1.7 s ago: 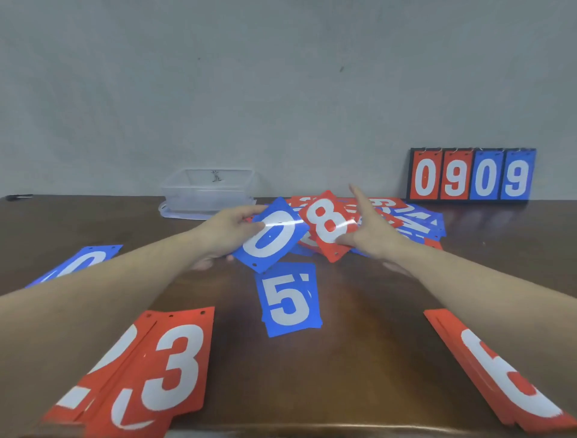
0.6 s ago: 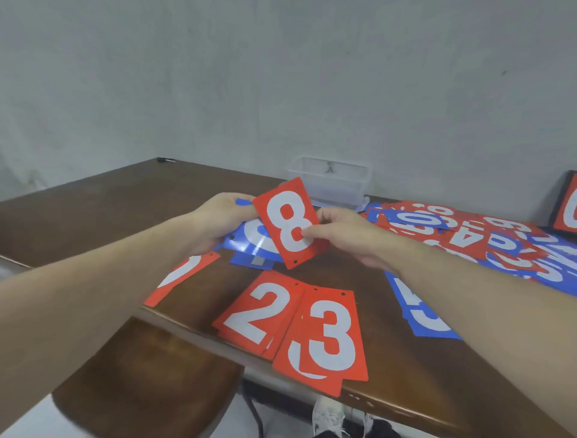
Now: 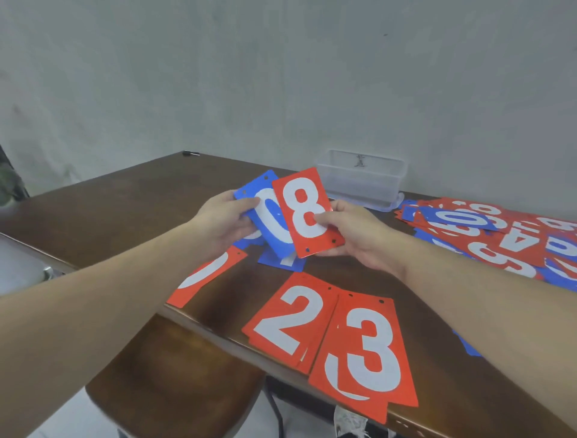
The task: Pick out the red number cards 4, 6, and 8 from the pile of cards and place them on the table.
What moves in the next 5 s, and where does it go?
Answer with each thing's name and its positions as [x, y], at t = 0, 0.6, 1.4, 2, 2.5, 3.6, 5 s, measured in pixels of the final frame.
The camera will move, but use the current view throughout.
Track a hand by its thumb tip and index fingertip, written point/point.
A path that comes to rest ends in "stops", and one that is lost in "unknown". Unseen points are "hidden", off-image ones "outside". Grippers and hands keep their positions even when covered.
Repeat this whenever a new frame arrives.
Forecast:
blue 0 card: [269, 217] [252, 220] [261, 225] stops
red 8 card: [307, 210] [321, 213] [515, 255] outside outside hidden hidden
left hand: [258, 200]/[261, 199] [253, 197]/[248, 185] [490, 239]/[490, 232] outside outside [561, 261]/[539, 235] [569, 267]/[565, 265]
right hand: [312, 217]/[313, 214] [329, 222]/[334, 215] [540, 246]/[538, 251] outside outside outside outside

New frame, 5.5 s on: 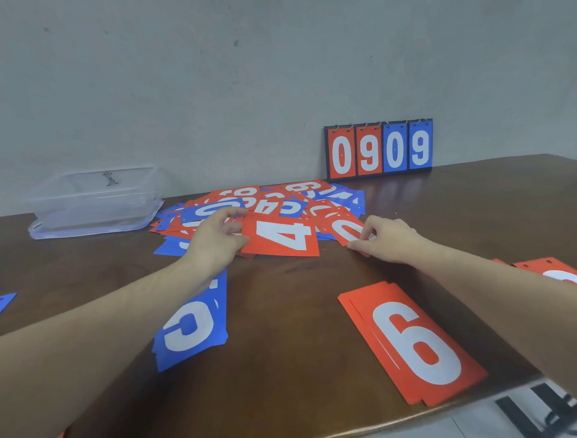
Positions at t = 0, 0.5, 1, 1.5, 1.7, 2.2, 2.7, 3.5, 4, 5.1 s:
red 4 card: [280, 235] [285, 237] [269, 227] [94, 274] outside outside outside outside [161, 407] [153, 406]
red 0 card: [348, 231] [370, 236] [351, 210] [145, 265] [21, 292] outside outside outside stops
stack of blue 5 cards: [190, 323] [190, 323] [190, 323] [190, 323] [190, 323] [190, 323] [190, 323] [190, 323] [190, 323] [172, 305]
left hand: [249, 235]/[250, 210] [251, 238]/[252, 209] [221, 225]/[227, 206] [3, 265]/[16, 246] outside outside outside outside [115, 373]/[138, 343] [127, 423]/[145, 383]
right hand: [344, 244]/[361, 239] [367, 245]/[388, 208] [363, 198]/[362, 202] [183, 255]/[185, 220] [91, 278]/[81, 257] outside outside outside [204, 289]/[198, 275] [183, 332]/[181, 321]

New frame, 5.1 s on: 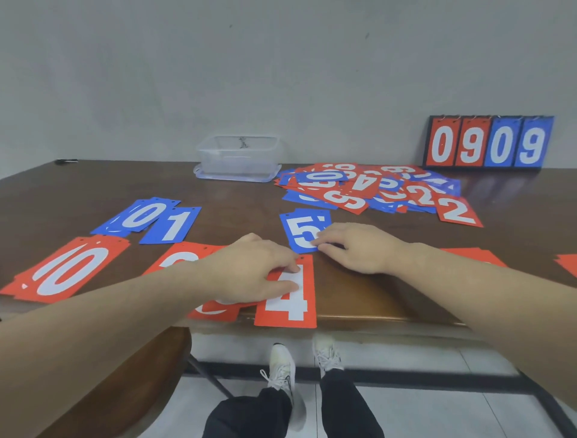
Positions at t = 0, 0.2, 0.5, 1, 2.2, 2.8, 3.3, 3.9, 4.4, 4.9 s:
red 4 card: [288, 293] [280, 290] [276, 289] [275, 282] stops
stack of blue 5 cards: [307, 231] [311, 233] [321, 237] [348, 238] [348, 235] [366, 226] stops
red 4 card: [363, 182] [363, 182] [363, 182] [363, 182] [363, 182] [363, 182] [363, 182] [365, 182] [369, 181] [367, 168]
red 2 card: [456, 210] [456, 210] [456, 210] [456, 210] [456, 210] [456, 210] [456, 210] [449, 209] [455, 193] [432, 188]
left hand: [297, 281]/[299, 268] [290, 279]/[292, 267] [281, 277]/[291, 262] [308, 252]/[315, 244] [362, 218]/[366, 201] [363, 218]/[359, 205] [359, 222]/[362, 212] [373, 194]/[365, 176] [376, 173]/[371, 174] [354, 161]/[358, 166]
right hand: [321, 245]/[313, 242] [323, 248]/[319, 246] [334, 251]/[335, 253] [361, 243]/[353, 238] [416, 195]/[425, 184] [394, 208]/[391, 201] [395, 201]/[393, 184] [441, 202]/[442, 189] [445, 195]/[451, 171] [429, 188]/[446, 159]

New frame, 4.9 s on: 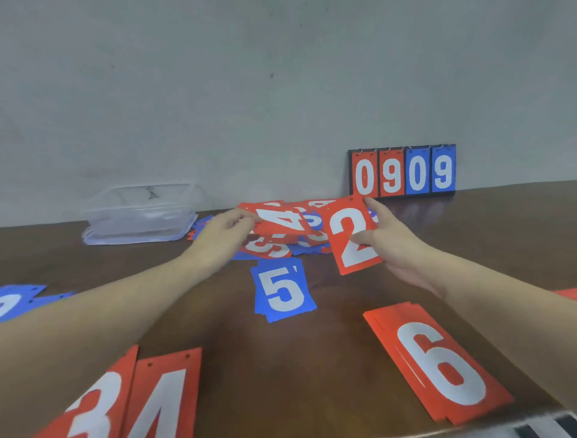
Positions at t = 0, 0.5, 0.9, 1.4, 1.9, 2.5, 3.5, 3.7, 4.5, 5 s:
red 4 card: [279, 219] [191, 262] [98, 296] outside outside [155, 411] [160, 428] stops
red 2 card: [352, 235] [283, 267] [236, 300] [45, 372] outside outside stops
blue 0 card: [244, 221] [244, 221] [244, 221] [244, 221] [244, 221] [244, 221] [244, 221] [244, 221] [258, 221] [250, 215]
red 4 card: hidden hidden [282, 229] [282, 229] [282, 229] [282, 229] [282, 229] [282, 229] [281, 231] [295, 218]
left hand: [257, 219]/[265, 222] [154, 254]/[143, 221] [49, 282]/[61, 258] outside outside [140, 352]/[163, 327] [226, 268]/[234, 258] [242, 249]/[244, 235] [248, 224]/[245, 218] [229, 216]/[236, 211]
right hand: [348, 238]/[362, 201] [278, 248]/[282, 235] [231, 263]/[233, 261] [59, 352]/[60, 313] outside/[19, 352] [213, 301]/[212, 279] [291, 259]/[288, 243] [300, 247]/[299, 236] [275, 238]/[282, 213] [296, 225]/[297, 189]

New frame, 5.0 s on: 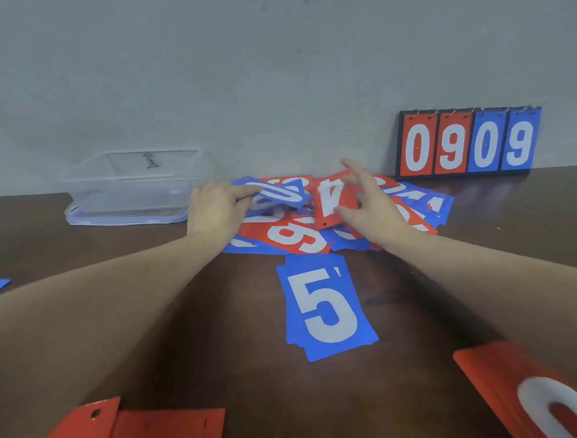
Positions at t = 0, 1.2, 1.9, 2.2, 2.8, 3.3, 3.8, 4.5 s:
blue 0 card: [275, 192] outside outside outside outside stops
red 4 card: [335, 199] [158, 297] [101, 292] [117, 298] [200, 321] [232, 390] [250, 390] [242, 418]
left hand: [248, 193]/[256, 187] outside outside outside [5, 344]/[40, 312] outside/[113, 424] outside [226, 325]/[244, 296]
right hand: [337, 209]/[340, 159] [125, 285]/[133, 246] [68, 279]/[75, 256] [80, 281]/[81, 266] [155, 323]/[157, 304] [190, 433]/[197, 394] outside [324, 320]/[311, 276]

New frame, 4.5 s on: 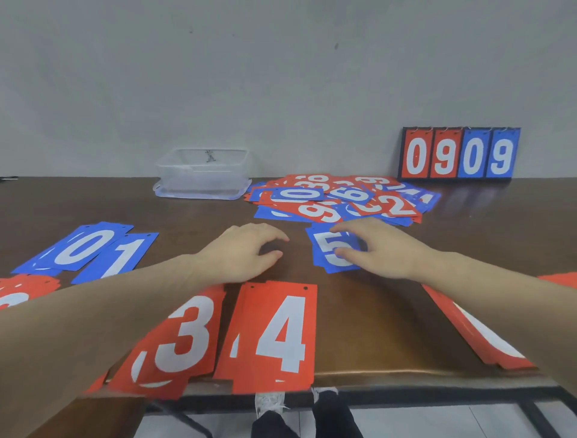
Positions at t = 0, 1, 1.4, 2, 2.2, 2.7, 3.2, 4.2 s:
blue 0 card: [298, 194] [308, 193] [315, 194] [322, 193] [321, 192] [320, 190] [275, 199] [63, 243]
blue 6 card: [350, 194] [349, 194] [349, 197] [356, 199] [359, 203] [367, 192] [343, 193] [193, 224]
left hand: [279, 249]/[289, 237] [317, 195]/[303, 183] [315, 195]/[308, 190] [308, 195]/[318, 190] [305, 193]/[318, 188] [301, 181]/[309, 173] [270, 178]/[256, 153] [60, 227]/[70, 209]
right hand: [338, 248]/[331, 228] [358, 196]/[363, 185] [349, 198]/[357, 189] [350, 204]/[359, 203] [353, 203]/[366, 202] [361, 197]/[366, 165] [351, 191]/[360, 160] [192, 208]/[191, 190]

